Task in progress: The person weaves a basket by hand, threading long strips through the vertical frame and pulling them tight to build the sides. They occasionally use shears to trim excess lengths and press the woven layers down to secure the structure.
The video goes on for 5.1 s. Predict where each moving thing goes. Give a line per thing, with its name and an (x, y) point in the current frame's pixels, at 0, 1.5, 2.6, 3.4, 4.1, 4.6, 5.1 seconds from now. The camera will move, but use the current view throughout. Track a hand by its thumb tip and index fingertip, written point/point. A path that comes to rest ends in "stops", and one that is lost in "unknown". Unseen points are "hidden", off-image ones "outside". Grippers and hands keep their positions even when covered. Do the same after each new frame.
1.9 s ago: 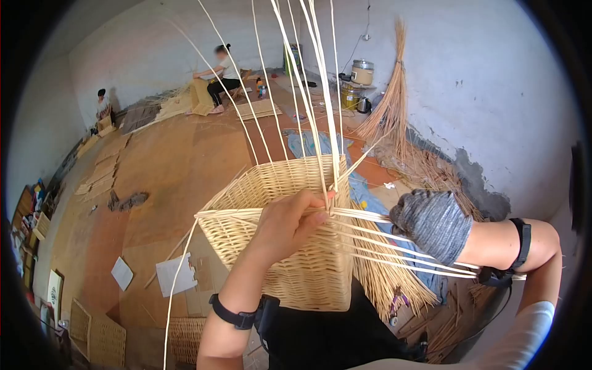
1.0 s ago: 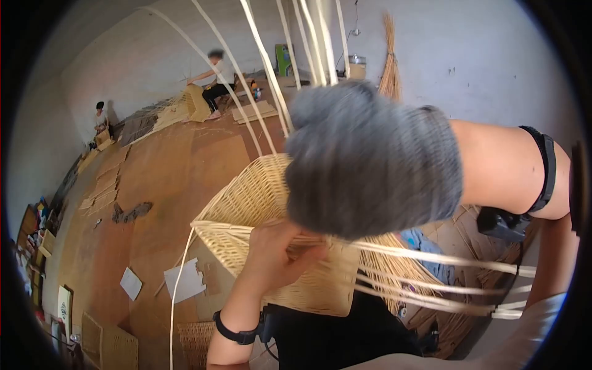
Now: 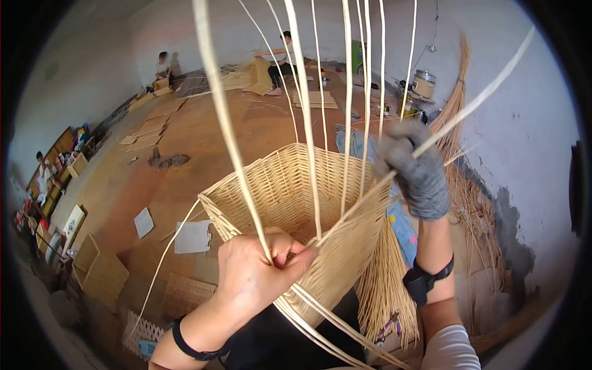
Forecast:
woven wicker basket: (298, 222) (304, 224) (267, 219) (281, 255) (294, 244) (309, 238) (300, 235)
left hand: (307, 251)/(271, 271) (290, 294)/(286, 271) (348, 239)/(333, 224) (288, 318)/(281, 316) (304, 255)/(308, 249) (314, 245)/(309, 250) (311, 240)/(307, 242)
right hand: (388, 155)/(387, 127) (337, 251)/(337, 224) (358, 183)/(352, 178) (381, 90)/(372, 75) (333, 279)/(326, 254) (384, 205)/(388, 198) (337, 244)/(330, 228)

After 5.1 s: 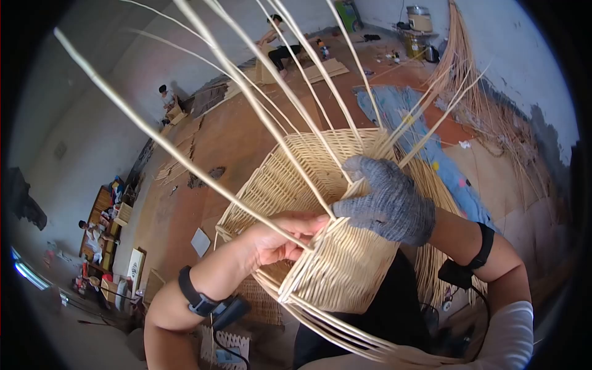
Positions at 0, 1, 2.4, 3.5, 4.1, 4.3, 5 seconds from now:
woven wicker basket: (313, 220) (285, 238) (323, 228) (320, 217) (305, 219) (268, 267) (277, 279)
left hand: (324, 223)/(328, 223) (285, 326)/(308, 258) (339, 239)/(338, 217) (336, 212)/(328, 211) (277, 241)/(282, 247) (217, 301)/(232, 306) (237, 309)/(239, 275)
right hand: (352, 221)/(340, 206) (397, 290)/(390, 283) (367, 185)/(358, 179) (383, 105)/(379, 89) (370, 226)/(380, 189) (337, 293)/(361, 215) (278, 277)/(282, 235)

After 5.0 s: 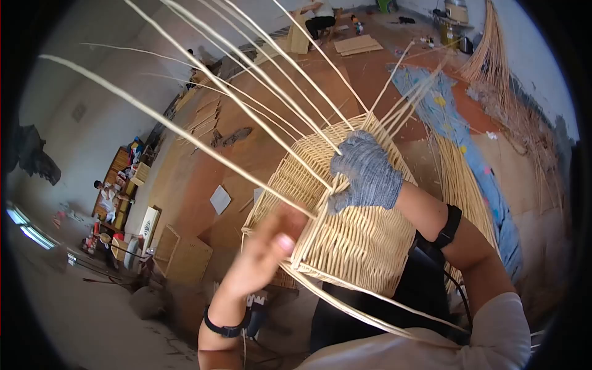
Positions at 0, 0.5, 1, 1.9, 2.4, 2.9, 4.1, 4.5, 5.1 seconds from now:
woven wicker basket: (331, 211) (344, 202) (341, 213) (361, 198) (368, 187) (364, 183) (339, 210) (342, 226) (362, 217)
left hand: (290, 236)/(291, 203) (316, 196)/(321, 188) (299, 154)/(303, 157) (354, 183)/(360, 180) (363, 195)/(366, 171) (374, 178)/(368, 172) (323, 241)/(311, 231) (318, 241)/(298, 256) (330, 198)/(338, 187)
right hand: (329, 212)/(335, 170) (327, 211)/(337, 173) (352, 189)/(354, 161) (435, 123)/(436, 120) (418, 142)/(405, 136) (410, 75)/(396, 69) (354, 199)/(362, 167) (346, 210)/(360, 175) (359, 210)/(372, 173)

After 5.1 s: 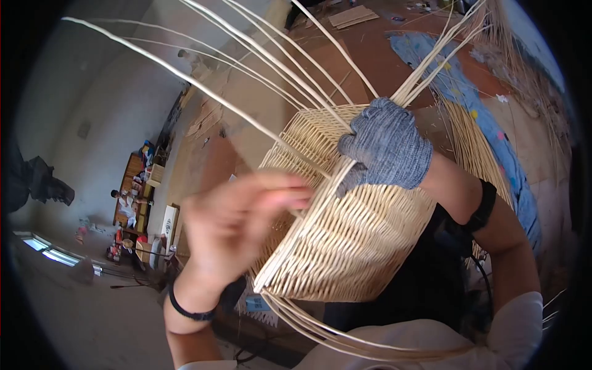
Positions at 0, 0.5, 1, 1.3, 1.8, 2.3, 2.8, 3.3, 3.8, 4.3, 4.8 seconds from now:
woven wicker basket: (340, 205) (336, 196) (350, 175) (335, 179) (329, 175) (326, 175) (326, 180) (319, 176) (320, 156) (333, 177) (343, 194)
left hand: (285, 193)/(296, 179) (297, 131)/(300, 133) (357, 138)/(360, 136) (353, 140)/(361, 143) (359, 138)/(364, 121) (363, 141)/(364, 121) (358, 136)/(364, 123) (324, 189)/(364, 123) (356, 162)/(366, 121) (345, 176)/(340, 150) (321, 188)/(316, 187)
right hand: (343, 196)/(358, 152) (320, 100)/(319, 83) (432, 74)/(426, 66) (407, 88)/(404, 94) (404, 91)/(402, 89) (399, 11)/(391, 5) (407, 151)/(403, 150) (393, 165)/(372, 144) (344, 36)/(317, 8) (380, 137)/(377, 104) (337, 160)/(354, 118)

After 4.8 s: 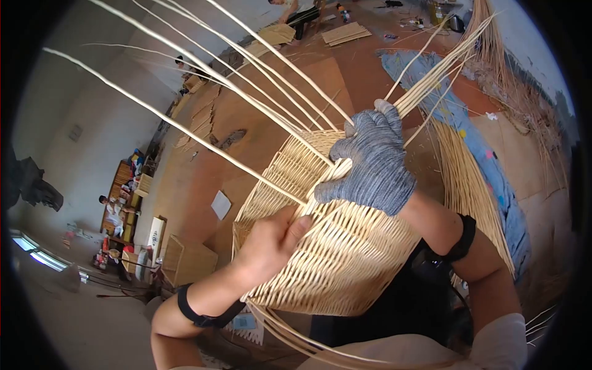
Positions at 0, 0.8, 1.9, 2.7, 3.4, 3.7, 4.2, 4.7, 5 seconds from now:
woven wicker basket: (326, 227) (319, 229) (336, 200) (331, 208) (313, 207) (319, 218) (404, 147) (463, 157) (387, 174)
left hand: (304, 221)/(300, 219) (306, 142)/(306, 144) (367, 137)/(379, 130) (365, 133)/(379, 128) (376, 140)/(381, 126) (324, 151)/(337, 144) (322, 286)/(320, 262) (333, 188)/(323, 132) (427, 181)/(406, 130)
right hand: (321, 194)/(340, 151) (328, 201)/(344, 159) (414, 142)/(410, 133) (408, 135)/(415, 137) (392, 96)/(377, 75) (374, 160)/(360, 129) (427, 94)/(451, 97) (481, 135)/(500, 134) (450, 159)/(475, 134)

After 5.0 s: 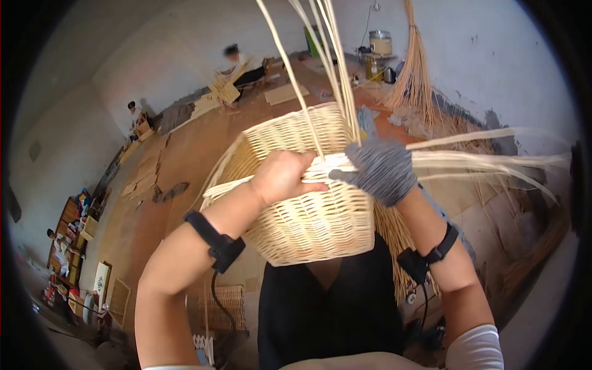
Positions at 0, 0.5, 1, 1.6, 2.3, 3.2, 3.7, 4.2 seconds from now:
woven wicker basket: (296, 190) (298, 196) (270, 183) (262, 185) (271, 191) (264, 183) (250, 187) (250, 182)
left hand: (326, 192)/(308, 161) (336, 171)/(327, 172) (319, 188)/(317, 177) (299, 174)/(301, 168) (306, 161)/(302, 160) (306, 164)/(300, 165) (304, 167)/(299, 166) (314, 163)/(300, 169)
right hand: (337, 172)/(358, 154) (323, 177)/(326, 159) (347, 176)/(350, 179) (329, 162)/(325, 163) (345, 168)/(341, 156) (340, 182)/(335, 179) (324, 154)/(317, 152) (311, 146)/(309, 143)

